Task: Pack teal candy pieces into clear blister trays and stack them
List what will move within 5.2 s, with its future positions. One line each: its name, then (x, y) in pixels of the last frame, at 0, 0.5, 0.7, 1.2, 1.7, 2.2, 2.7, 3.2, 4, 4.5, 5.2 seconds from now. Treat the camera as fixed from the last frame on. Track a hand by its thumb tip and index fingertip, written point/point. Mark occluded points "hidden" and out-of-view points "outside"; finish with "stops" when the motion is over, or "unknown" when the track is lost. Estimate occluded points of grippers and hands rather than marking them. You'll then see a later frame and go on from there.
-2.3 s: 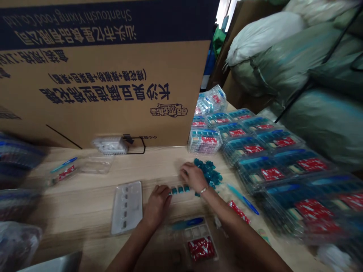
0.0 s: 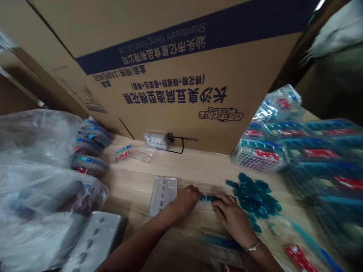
clear blister tray for teal candies: (209, 196) (210, 195) (210, 195) (212, 201) (215, 198) (214, 198) (210, 197) (197, 165) (205, 174) (253, 124) hidden
clear tray with red packet and blue tool: (123, 154) (122, 153) (122, 152) (188, 165) (196, 169) (196, 169) (196, 169) (196, 169) (206, 180) (252, 126) (257, 129)
right hand: (215, 205)/(211, 208) (246, 210)/(239, 207) (253, 218)/(244, 216) (235, 218)/(235, 223) (235, 216)/(232, 219) (245, 214)/(240, 210) (233, 210)/(227, 212) (214, 169)/(213, 165) (209, 196)/(202, 167) (248, 131)/(242, 116) (261, 157)/(257, 148)

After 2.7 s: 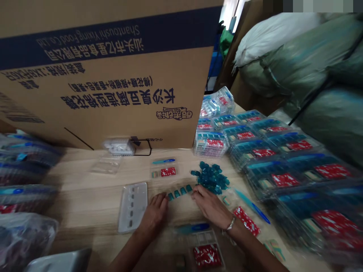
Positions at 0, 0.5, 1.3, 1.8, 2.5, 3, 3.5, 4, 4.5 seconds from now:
clear blister tray for teal candies: (178, 192) (164, 164) (172, 171) (204, 120) hidden hidden hidden hidden hidden
clear tray with red packet and blue tool: (164, 168) (164, 168) (173, 177) (203, 122) (207, 124) stops
left hand: (163, 208)/(170, 199) (151, 167)/(149, 160) (160, 165)/(159, 163) (160, 167)/(159, 165) (189, 256)/(191, 229) (174, 265)/(176, 235) (134, 197)/(121, 195) (130, 185)/(123, 189) (129, 185)/(123, 190)
right hand: (196, 198)/(192, 201) (179, 165)/(178, 161) (176, 192)/(168, 166) (201, 127)/(195, 114) (210, 147)/(207, 140) (207, 202)/(202, 188) (198, 190)/(197, 179) (201, 171)/(201, 166) (203, 167)/(203, 165)

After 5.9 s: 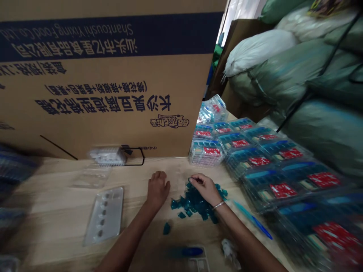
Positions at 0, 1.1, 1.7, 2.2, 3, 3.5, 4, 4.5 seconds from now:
clear blister tray for teal candies: (177, 181) (158, 184) (160, 184) (164, 186) stops
teal candy piece: hidden (169, 181) (152, 187) (151, 195) stops
teal candy piece: hidden hidden hidden (188, 186) (183, 189) (172, 201) (179, 203) (154, 194)
left hand: (165, 181)/(165, 178) (151, 191)/(147, 180) (152, 194)/(149, 182) (157, 195)/(156, 187) (176, 200)/(176, 195) (176, 205)/(174, 203) unknown
right hand: (190, 179)/(189, 181) (169, 182)/(169, 183) (150, 191)/(150, 188) (194, 186)/(190, 186) (187, 186)/(184, 187) (176, 207)/(178, 206) (172, 203)/(174, 195) (156, 194)/(154, 196)

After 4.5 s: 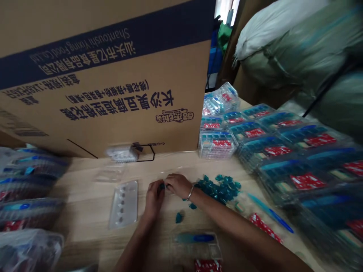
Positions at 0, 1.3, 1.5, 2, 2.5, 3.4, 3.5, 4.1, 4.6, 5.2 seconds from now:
teal candy piece: hidden (183, 198) (188, 207) (167, 185) (173, 182) (170, 187) stops
teal candy piece: hidden hidden hidden hidden (200, 180) (180, 200) (179, 196) (178, 181) (177, 182) (176, 185)
teal candy piece: hidden hidden hidden hidden hidden hidden hidden hidden (198, 180) (184, 186)
left hand: (160, 190)/(162, 183) (187, 200)/(182, 199) (190, 213)/(184, 211) (165, 188)/(167, 183) (170, 190)/(174, 189) (183, 201)/(178, 199) (180, 197)/(176, 198) (178, 185)/(180, 182) (176, 185)/(178, 183) (182, 190)/(183, 186)
right hand: (166, 187)/(164, 188) (185, 202)/(187, 198) (187, 214)/(191, 209) (174, 185)/(173, 185) (205, 176)/(201, 177) (181, 203)/(183, 198) (180, 201)/(182, 195) (210, 176)/(204, 177) (199, 184)/(198, 180) (183, 190)/(185, 186)

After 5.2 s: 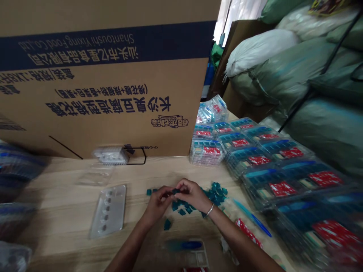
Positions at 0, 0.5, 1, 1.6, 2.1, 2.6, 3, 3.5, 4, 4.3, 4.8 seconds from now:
clear tray with red packet and blue tool: (247, 225) (247, 225) (247, 225) (247, 225) (247, 225) (247, 225) (250, 227) (253, 252) outside outside outside
teal candy piece: (175, 192) (182, 228) (173, 197) (172, 191) (172, 197) stops
left hand: (173, 196)/(174, 191) (181, 232)/(174, 232) (174, 193)/(169, 192) (164, 190)/(166, 191) (163, 189)/(165, 191) (209, 236)/(209, 223) (235, 267)/(235, 254) (234, 244)/(224, 223) outside outside outside
right hand: (174, 196)/(177, 191) (186, 226)/(188, 225) (175, 203)/(177, 201) (175, 190)/(174, 192) (181, 201)/(177, 199) outside (252, 246)/(246, 238) outside outside outside outside

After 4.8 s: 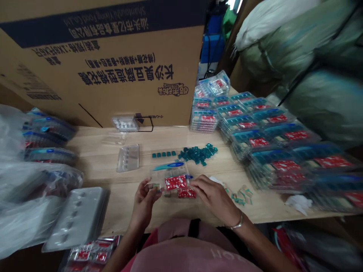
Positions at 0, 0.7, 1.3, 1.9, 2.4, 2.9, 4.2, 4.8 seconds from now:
clear blister tray for teal candies: (164, 153) (164, 153) (164, 153) (164, 153) (165, 153) (170, 145) (159, 144) (158, 155)
clear tray with red packet and blue tool: (170, 178) (175, 177) (167, 170) (172, 166) (146, 177) (165, 161) (158, 157) (157, 159)
teal candy piece: (154, 156) (154, 156) (154, 156) (154, 156) (155, 156) (160, 147) (148, 145) (149, 155)
teal candy piece: (159, 155) (159, 155) (159, 155) (159, 155) (159, 155) (165, 147) (153, 145) (155, 155)
teal candy piece: (164, 154) (164, 154) (164, 154) (164, 154) (164, 154) (169, 146) (158, 144) hidden
teal candy piece: (169, 153) (169, 153) (169, 153) (169, 153) (169, 154) (174, 147) (163, 144) hidden
teal candy piece: (174, 153) (174, 153) (174, 153) (174, 153) (173, 154) (178, 146) hidden hidden
left hand: (158, 187)/(151, 180) (157, 184)/(156, 177) (155, 178)/(149, 169) (158, 180)/(158, 173) (134, 192)/(133, 189) (150, 170)/(152, 165) (148, 164)/(148, 160) (145, 162)/(144, 158)
right hand: (196, 188)/(189, 190) (174, 184)/(168, 184) (183, 180)/(175, 176) (187, 174)/(179, 171) (171, 146)/(168, 148) (172, 136)/(171, 138) (162, 134)/(158, 135) (161, 168)/(159, 154)

